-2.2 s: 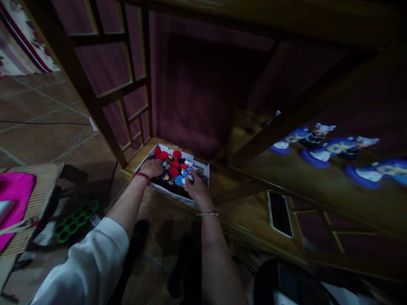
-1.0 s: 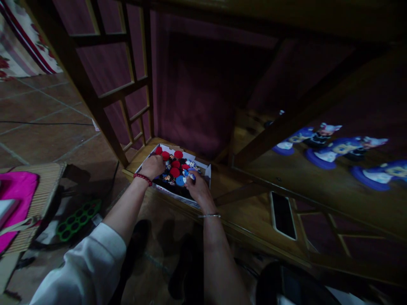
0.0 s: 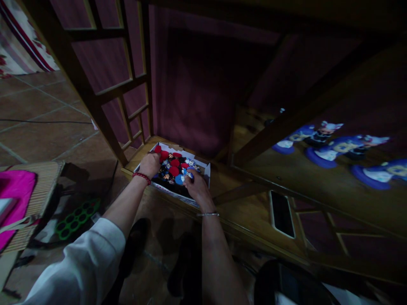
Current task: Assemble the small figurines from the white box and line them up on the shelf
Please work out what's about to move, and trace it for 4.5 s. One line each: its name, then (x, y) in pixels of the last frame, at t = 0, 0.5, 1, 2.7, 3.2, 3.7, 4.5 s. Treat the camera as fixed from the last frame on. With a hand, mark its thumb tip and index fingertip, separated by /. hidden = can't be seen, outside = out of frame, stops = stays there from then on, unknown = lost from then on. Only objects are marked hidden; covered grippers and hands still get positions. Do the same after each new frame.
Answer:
round purple figurine base: hidden hidden (176, 164) (181, 171) stops
left hand: (157, 161)/(161, 159) (160, 158)/(161, 159) (175, 159)/(176, 158) (181, 166)/(184, 165) (181, 164)/(184, 164) (182, 165)/(185, 165) (184, 164)/(185, 165)

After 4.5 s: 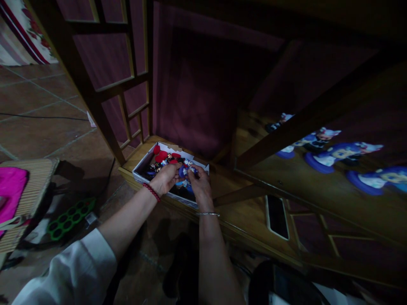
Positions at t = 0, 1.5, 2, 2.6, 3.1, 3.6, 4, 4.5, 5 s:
small white and blue figurine: (189, 170) (204, 218) hidden hidden hidden hidden hidden hidden hidden
round purple figurine base: (182, 172) (190, 225) hidden hidden hidden hidden hidden hidden hidden
left hand: (184, 164)/(185, 166) (189, 225)/(192, 210) unknown
right hand: (189, 170)/(189, 166) (201, 226)/(197, 204) unknown

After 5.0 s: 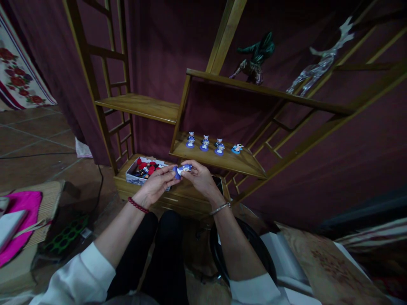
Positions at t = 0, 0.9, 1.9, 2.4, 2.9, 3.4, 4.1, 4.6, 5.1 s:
small white and blue figurine: (185, 169) (184, 170) (181, 171) (175, 172) (166, 174) (160, 175) (155, 170) (154, 171) (156, 174)
round purple figurine base: (177, 173) (177, 174) (174, 175) (169, 178) (162, 179) (157, 178) (152, 175) (150, 175) (154, 179)
left hand: (176, 173)/(178, 167) (175, 173)/(178, 169) (172, 175)/(175, 168) (170, 178)/(173, 173) (158, 176)/(162, 174) (150, 171)/(157, 171) (145, 169)/(151, 169) (144, 169)/(150, 168) (146, 171)/(153, 171)
right hand: (182, 173)/(182, 166) (182, 175)/(182, 167) (179, 176)/(178, 169) (175, 176)/(171, 170) (166, 176)/(161, 173) (162, 177)/(159, 175) (157, 174)/(158, 170) (156, 173)/(155, 170) (158, 178)/(157, 175)

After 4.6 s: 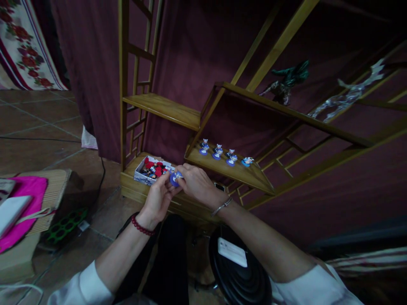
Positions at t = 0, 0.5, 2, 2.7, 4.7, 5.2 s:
small white and blue figurine: (177, 175) (179, 179) (197, 186) (200, 185) (248, 185) (252, 181)
round purple figurine base: (174, 180) (177, 184) (192, 191) (197, 190) (243, 187) (247, 184)
left hand: (169, 173)/(175, 173) (171, 175)/(177, 176) (189, 185)/(195, 184) (195, 186)/(200, 184) (246, 193)/(247, 189) (251, 193)/(257, 187)
right hand: (179, 178)/(177, 175) (180, 183)/(179, 180) (196, 191)/(193, 186) (199, 191)/(200, 184) unknown

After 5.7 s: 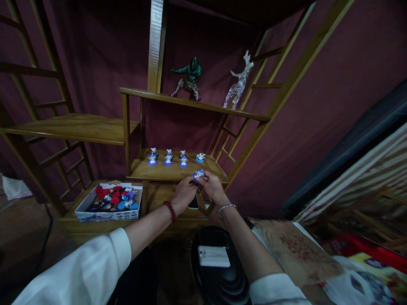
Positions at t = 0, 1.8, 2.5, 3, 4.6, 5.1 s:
small white and blue figurine: (200, 174) (198, 160) stops
round purple figurine base: (196, 177) (196, 165) stops
right hand: (196, 178)/(197, 177) (197, 165)/(197, 161) (199, 165)/(198, 162) (199, 165)/(198, 162) (188, 169)/(187, 169) (172, 166)/(172, 163)

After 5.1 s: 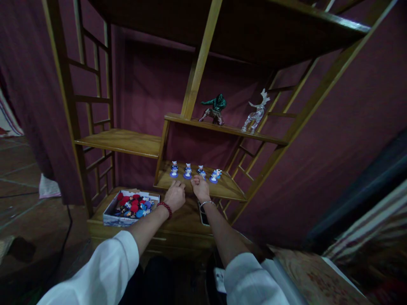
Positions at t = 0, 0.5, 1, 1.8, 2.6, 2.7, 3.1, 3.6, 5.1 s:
left hand: (183, 191)/(186, 190) (173, 180)/(171, 174) (181, 176)/(173, 170) (177, 174)/(170, 166) stops
right hand: (193, 181)/(193, 177) (186, 178)/(192, 173) (184, 176)/(191, 171) (183, 176)/(189, 171) (185, 172)/(188, 169) (187, 170)/(189, 168) (190, 167)/(187, 169) (187, 165)/(186, 164) (185, 164)/(187, 161)

